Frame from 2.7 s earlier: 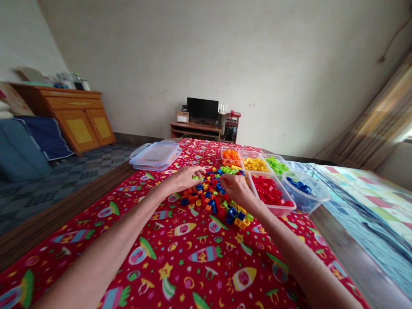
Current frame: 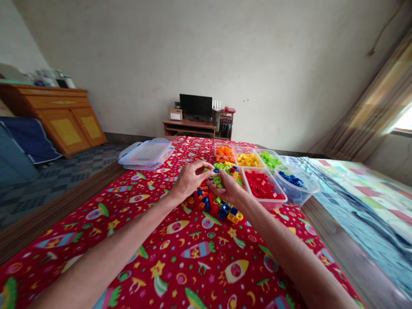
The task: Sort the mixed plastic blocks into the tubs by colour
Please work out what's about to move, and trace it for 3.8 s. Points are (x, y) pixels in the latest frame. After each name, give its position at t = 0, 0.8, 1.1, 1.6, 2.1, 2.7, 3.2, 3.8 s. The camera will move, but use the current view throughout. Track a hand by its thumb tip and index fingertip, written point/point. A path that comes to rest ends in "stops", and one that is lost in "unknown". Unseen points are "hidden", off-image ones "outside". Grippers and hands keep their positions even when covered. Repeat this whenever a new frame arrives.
left hand: (214, 173)/(213, 172) (198, 167)/(203, 168) (188, 171)/(192, 173) (188, 174)/(192, 175) (189, 174)/(192, 176) (190, 175)/(194, 178) (190, 182)/(193, 180) (192, 182)/(194, 181)
right hand: (215, 166)/(213, 174) (213, 172)/(218, 176) (236, 160)/(239, 166) (272, 148)/(273, 153) (244, 154)/(243, 159) (221, 177)/(218, 180) (219, 178)/(218, 184) (218, 182)/(217, 187)

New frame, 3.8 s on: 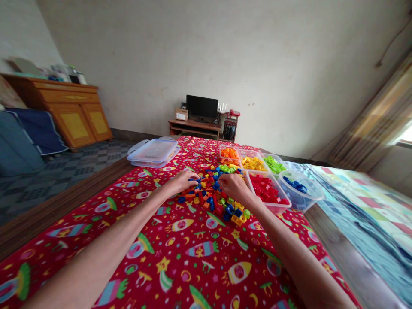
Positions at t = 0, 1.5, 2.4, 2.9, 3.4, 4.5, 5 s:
handful of blue blocks: (192, 179) hidden (213, 180) (212, 181) (213, 180) (217, 181) (257, 183)
left hand: (198, 182)/(199, 181) (188, 183)/(187, 184) (198, 188)/(201, 186) (196, 184)/(204, 185) (202, 189)/(205, 189) (212, 180)/(217, 176) (216, 175)/(219, 172)
right hand: (224, 183)/(222, 189) (213, 183)/(211, 187) (213, 186)/(208, 181) (212, 187)/(207, 182) (211, 184)/(211, 180) (213, 173)/(215, 175) unknown

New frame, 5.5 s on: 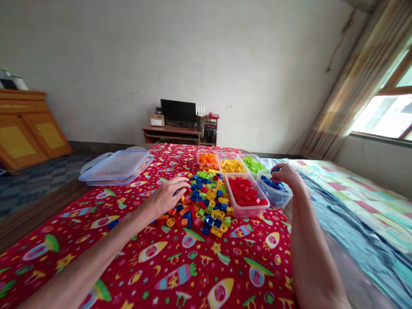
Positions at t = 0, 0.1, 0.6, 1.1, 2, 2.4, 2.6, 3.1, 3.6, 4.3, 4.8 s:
small blue block: (113, 224) (113, 224) (113, 224) (130, 221) (153, 217) (154, 218) (151, 219) (173, 195) hidden hidden hidden
left hand: (186, 188)/(190, 190) (186, 188)/(190, 190) (166, 181)/(170, 182) (125, 228)/(134, 217) (151, 216)/(160, 210) (154, 219)/(161, 217) (147, 225)/(154, 219) (181, 196)/(181, 195) (203, 188)/(204, 186) (167, 208)/(176, 209) (168, 205)/(173, 206)

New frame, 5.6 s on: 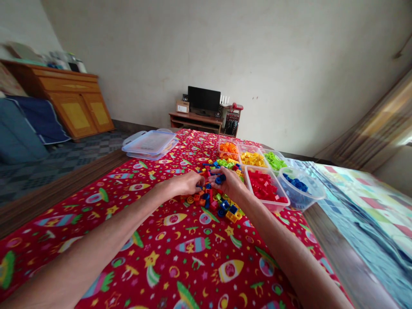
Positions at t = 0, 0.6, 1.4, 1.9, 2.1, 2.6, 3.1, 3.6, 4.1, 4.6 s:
handful of blue blocks: (220, 179) (224, 176) (219, 178) (286, 157) (303, 172) hidden hidden hidden hidden hidden
left hand: (198, 188)/(200, 189) (207, 185)/(212, 183) (210, 166)/(212, 168) (207, 168)/(210, 171) (204, 168)/(207, 170) (195, 176)/(193, 173) (198, 177)/(201, 175) (195, 180)/(200, 175) (197, 179)/(201, 178) (196, 179)/(198, 178)
right hand: (220, 167)/(213, 170) (223, 165)/(218, 165) (215, 169)/(215, 171) (282, 149)/(281, 151) (302, 161)/(298, 165) (292, 150)/(286, 153) (235, 166)/(234, 172) (230, 173)/(229, 177) (225, 176)/(224, 182) (222, 177)/(222, 183)

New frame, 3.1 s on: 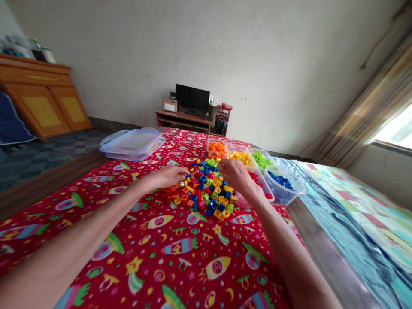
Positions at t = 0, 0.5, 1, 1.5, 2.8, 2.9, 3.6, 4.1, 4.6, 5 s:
handful of blue blocks: hidden hidden (184, 177) (183, 175) hidden hidden (201, 172) (204, 171) (221, 171) hidden
left hand: (186, 178)/(189, 175) (183, 181)/(188, 175) (185, 180)/(189, 179) (184, 180)/(186, 178) (203, 187)/(207, 185) (203, 188)/(208, 187) (203, 177)/(200, 173) (203, 169)/(200, 165) (206, 174)/(207, 164) (190, 191)/(197, 189)
right hand: (223, 165)/(222, 172) (218, 172)/(217, 177) (212, 176)/(212, 182) (210, 177)/(210, 183) (217, 173)/(212, 176) (218, 173)/(213, 176) (212, 173)/(205, 176) (203, 170)/(204, 176) (215, 162)/(219, 169) (275, 157)/(273, 159)

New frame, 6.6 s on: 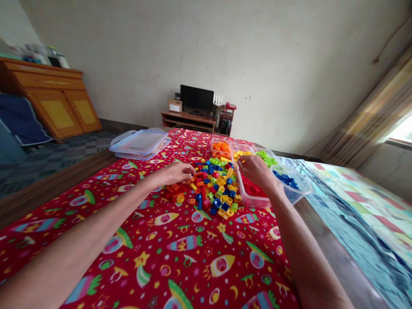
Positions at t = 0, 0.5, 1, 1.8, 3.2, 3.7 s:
handful of red blocks: hidden (196, 180) (200, 180) (207, 180) (203, 179) (211, 180)
left hand: (195, 178)/(195, 177) (199, 178)/(201, 180) (195, 181)/(198, 183) (207, 172)/(209, 170) (202, 178)/(207, 172) (187, 169)/(190, 169)
right hand: (241, 163)/(239, 168) (233, 167)/(232, 173) (227, 175)/(226, 180) (213, 171)/(206, 174) (199, 174)/(199, 181) (205, 174)/(210, 181)

